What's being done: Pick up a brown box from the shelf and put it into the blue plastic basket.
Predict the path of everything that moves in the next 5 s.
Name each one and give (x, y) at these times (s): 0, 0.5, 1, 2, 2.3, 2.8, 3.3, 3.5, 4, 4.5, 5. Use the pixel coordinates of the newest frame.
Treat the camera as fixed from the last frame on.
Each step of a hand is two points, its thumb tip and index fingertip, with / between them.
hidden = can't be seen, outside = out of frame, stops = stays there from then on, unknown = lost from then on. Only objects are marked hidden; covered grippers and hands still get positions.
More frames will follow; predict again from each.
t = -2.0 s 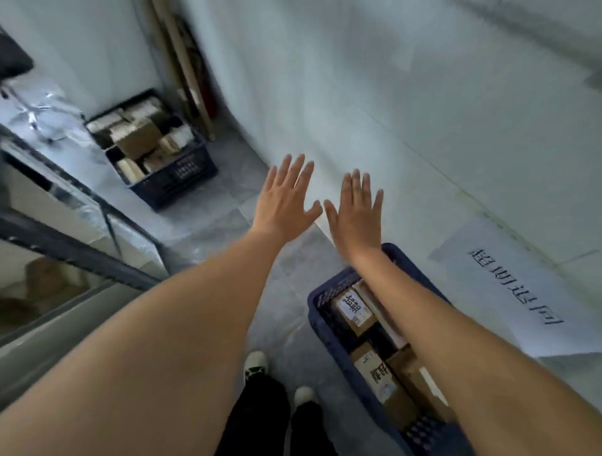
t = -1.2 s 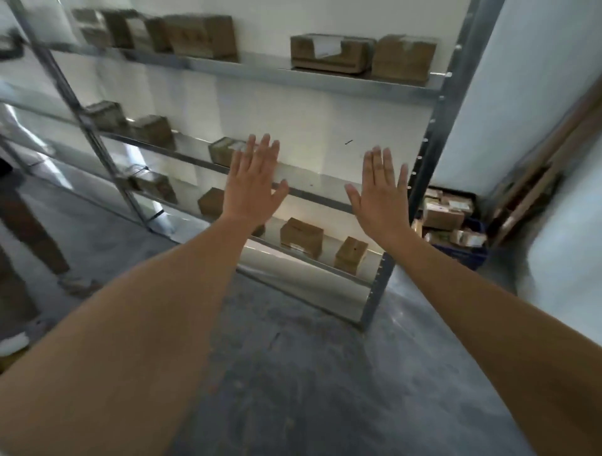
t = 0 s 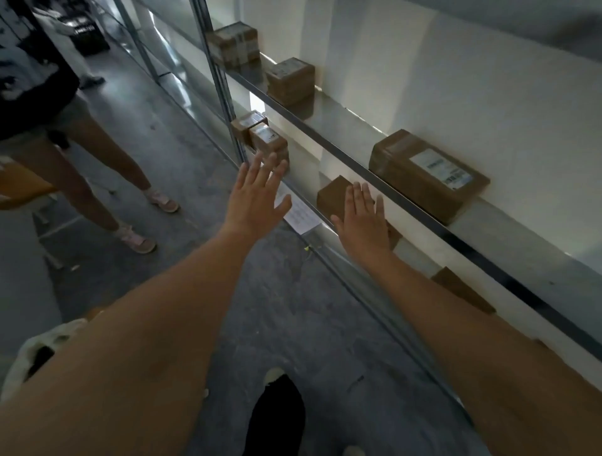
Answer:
large brown box with white shipping label: (334, 197) (334, 197) (334, 197) (339, 207) (336, 210) (336, 210) (331, 206) (324, 202) stops
small printed brown box with barcode label: (392, 235) (392, 235) (392, 235) (392, 235) (392, 235) (392, 235) (392, 235) (384, 240) (375, 236) (374, 249) (381, 250)
left hand: (290, 193)/(280, 157) (296, 184)/(295, 163) (311, 196)/(313, 181) (314, 175)/(323, 178) (317, 176)/(324, 178) (313, 183)/(322, 183) (321, 178)/(319, 171) (340, 188)/(345, 186) (354, 215)/(353, 221) (369, 221)/(366, 226) (373, 225)/(376, 226)
right hand: (334, 214)/(354, 185) (332, 208)/(351, 196) (331, 211)/(348, 205) (360, 202)/(357, 210) (355, 203)/(355, 210) (341, 209)/(341, 204) (352, 208)/(365, 211) (365, 233)/(388, 241) (379, 236)/(375, 238) (387, 259)/(363, 252) (402, 264)/(390, 254)

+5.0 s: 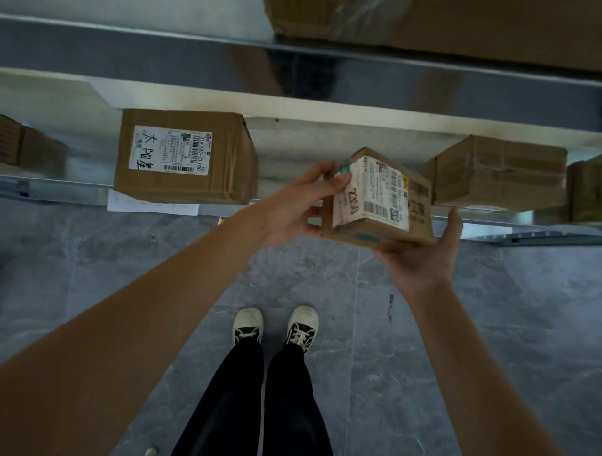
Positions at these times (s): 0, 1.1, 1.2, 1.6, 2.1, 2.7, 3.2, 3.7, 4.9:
small printed brown box with barcode label: (378, 200) (334, 154) (331, 156) (334, 160) stops
taped brown box with two white labels: (499, 174) (499, 174) (499, 174) (499, 174) (487, 183) (497, 191) (447, 184) (446, 179) (446, 179)
brown box with pink handwritten note: (588, 190) (588, 190) (588, 190) (588, 190) (588, 190) (588, 190) (588, 190) (588, 190) (600, 198)
left hand: (349, 179)/(351, 171) (315, 163)/(313, 151) (315, 160)/(308, 151) (428, 184)/(419, 175) (489, 167)/(499, 168) (489, 157)/(519, 157) (432, 153)/(436, 163) (562, 173)/(522, 154) outside
right hand: (448, 207)/(396, 195) (332, 167)/(340, 156) (334, 166)/(340, 159) (554, 195)/(570, 198) outside/(579, 183) outside/(572, 186) (520, 167)/(498, 174) outside outside

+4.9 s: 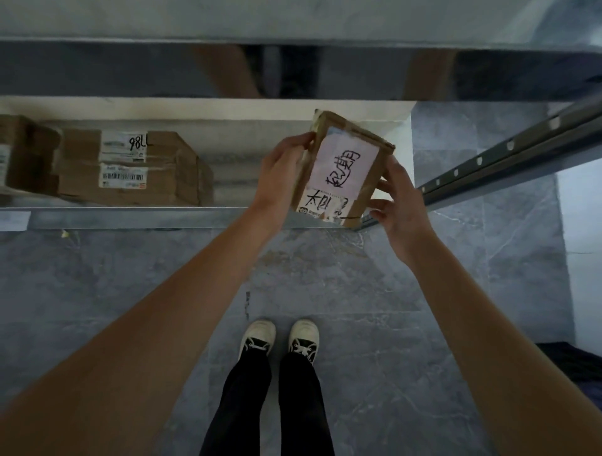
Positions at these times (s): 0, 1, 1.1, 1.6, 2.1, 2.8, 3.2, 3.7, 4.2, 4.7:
brown box with pink handwritten note: (342, 171) (288, 187) (289, 188) (293, 200) (356, 240) outside outside outside outside outside
left hand: (300, 147)/(315, 138) (237, 159)/(235, 160) (236, 160)/(241, 162) (218, 176)/(239, 172) (279, 215)/(314, 212) outside outside outside outside outside
right hand: (386, 158)/(365, 170) (339, 193)/(336, 187) (333, 194)/(314, 190) (332, 217)/(311, 208) (461, 325)/(439, 275) outside outside outside outside outside

